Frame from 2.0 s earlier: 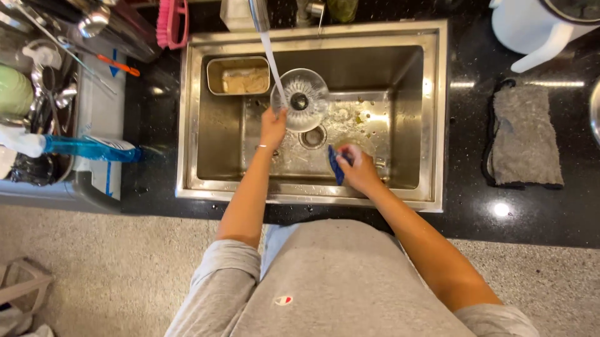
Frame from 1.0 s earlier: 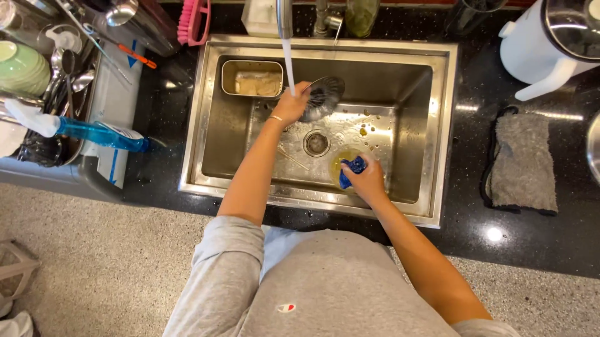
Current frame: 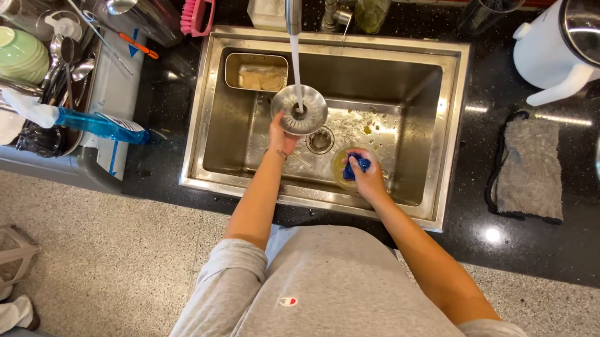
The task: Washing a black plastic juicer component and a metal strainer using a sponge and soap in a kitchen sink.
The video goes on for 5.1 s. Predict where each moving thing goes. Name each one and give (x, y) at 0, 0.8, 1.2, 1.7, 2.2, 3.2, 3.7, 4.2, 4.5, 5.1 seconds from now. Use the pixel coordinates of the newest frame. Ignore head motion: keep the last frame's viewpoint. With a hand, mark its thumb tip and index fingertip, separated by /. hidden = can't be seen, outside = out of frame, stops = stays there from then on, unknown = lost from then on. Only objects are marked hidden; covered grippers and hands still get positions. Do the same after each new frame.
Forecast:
round metal juicer strainer with black hub: (299, 110) (306, 136) (316, 114) (328, 115) (326, 117) (343, 117) (324, 112) (325, 130) (327, 114) (306, 119)
blue sponge: (355, 166) (358, 157) (355, 158) (341, 136) (319, 142) (328, 121) (334, 134) (332, 111) (303, 140) (304, 161)
left hand: (282, 109)/(291, 107) (285, 111)/(297, 122) (306, 95)/(305, 96) (298, 112)/(316, 109) (290, 108)/(312, 105) (315, 124)/(326, 116) (286, 105)/(313, 98) (305, 101)/(325, 107) (287, 111)/(310, 115) (267, 115)/(296, 106)
right hand: (350, 159)/(348, 153) (360, 157)/(365, 143) (364, 158)/(365, 152) (345, 143)/(343, 129) (326, 163)/(314, 142) (328, 134)/(327, 113) (330, 154)/(333, 125) (331, 157)/(328, 120) (295, 174)/(302, 133) (309, 168)/(305, 140)

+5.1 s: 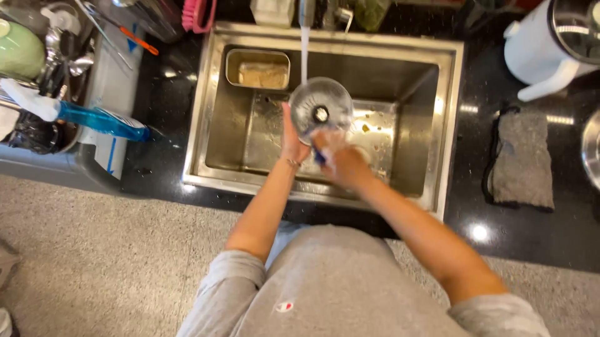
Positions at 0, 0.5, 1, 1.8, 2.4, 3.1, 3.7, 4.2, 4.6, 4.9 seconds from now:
round metal juicer strainer with black hub: (321, 111) (321, 122) (337, 97) (316, 100) (324, 110) (297, 105) (344, 103) (313, 127) (292, 99) (311, 86)
blue sponge: (319, 153) (363, 156) (360, 159) (362, 157) (353, 162) stops
left hand: (284, 106)/(310, 99) (313, 92)/(306, 111) (314, 81)/(317, 94) (317, 74)/(310, 81) (310, 84)/(321, 91) (265, 85)/(280, 98) (338, 85)/(327, 85) (299, 114)/(295, 125) (274, 87)/(276, 99) (286, 76)/(297, 78)
right hand: (323, 160)/(320, 132) (365, 158)/(362, 149) (364, 165)/(365, 156) (363, 162)/(367, 153) (358, 162)/(361, 158) (356, 164)/(358, 157) stops

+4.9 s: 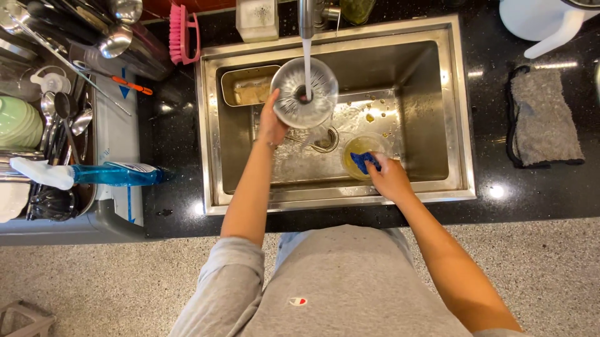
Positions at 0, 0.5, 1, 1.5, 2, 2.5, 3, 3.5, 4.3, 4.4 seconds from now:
round metal juicer strainer with black hub: (304, 93) (337, 100) (307, 116) (317, 110) (304, 123) (350, 134) (343, 125) (335, 138) (324, 127) (326, 123)
blue sponge: (364, 162) (364, 159) (366, 160) (365, 159) (367, 159) (383, 131) (399, 120) (339, 118) (339, 123) (344, 119)
left hand: (277, 90)/(287, 88) (307, 79)/(324, 84) (285, 98)/(285, 99) (328, 138)/(312, 103) (315, 156)/(306, 125) (348, 170)/(351, 136) (316, 119)/(331, 119) (310, 123)/(329, 129) (290, 121)/(312, 114) (292, 123)/(310, 116)
right hand: (367, 163)/(367, 155) (367, 161)/(367, 154) (368, 160)/(368, 154) (369, 159)/(369, 152) (369, 160)/(371, 154) (377, 129)/(370, 129) (417, 116)/(401, 117) (334, 123)/(338, 112) (342, 133)/(343, 132) (344, 124)/(349, 122)

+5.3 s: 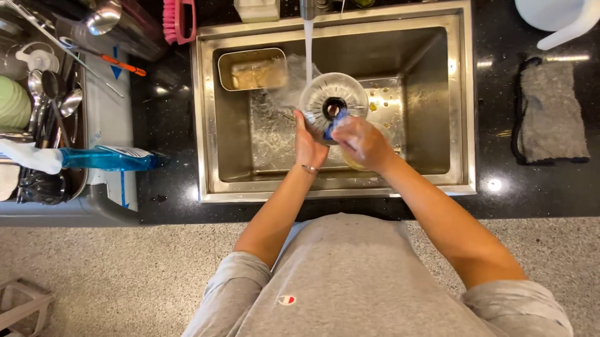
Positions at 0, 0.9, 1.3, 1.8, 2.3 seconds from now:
round metal juicer strainer with black hub: (333, 108) (330, 117) (338, 106) (323, 106) (337, 81)
blue sponge: (335, 125) (333, 99) (322, 127) (394, 114) (389, 139)
left hand: (291, 111)/(314, 100) (301, 112)/(321, 102) (298, 109)/(321, 106) (292, 91)/(307, 92) (319, 57)/(317, 75)
right hand: (336, 141)/(336, 137) (326, 102)/(327, 78) (331, 146)/(316, 130) (396, 113)/(395, 100) (390, 141)/(388, 129)

